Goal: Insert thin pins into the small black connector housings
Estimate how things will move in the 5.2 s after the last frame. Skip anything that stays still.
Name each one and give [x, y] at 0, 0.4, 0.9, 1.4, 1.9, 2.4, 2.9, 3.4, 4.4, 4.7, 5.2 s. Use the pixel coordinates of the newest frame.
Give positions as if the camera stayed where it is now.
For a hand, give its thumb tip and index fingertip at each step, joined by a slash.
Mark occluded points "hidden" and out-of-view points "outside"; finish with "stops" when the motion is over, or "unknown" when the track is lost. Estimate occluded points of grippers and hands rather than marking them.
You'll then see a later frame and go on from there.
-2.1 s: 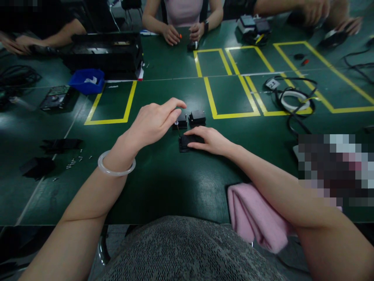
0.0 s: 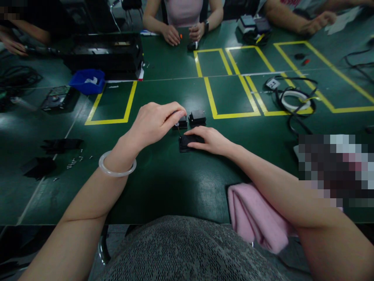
left hand: [181, 111]/[182, 116] [176, 110]/[181, 111] [177, 109]/[180, 112] [178, 110]/[180, 114] [176, 106]/[177, 110] [174, 109]/[178, 111] [173, 106]/[175, 110] [172, 108]/[178, 107] [170, 110]/[178, 107] [175, 108]/[177, 107] [173, 107]/[177, 106]

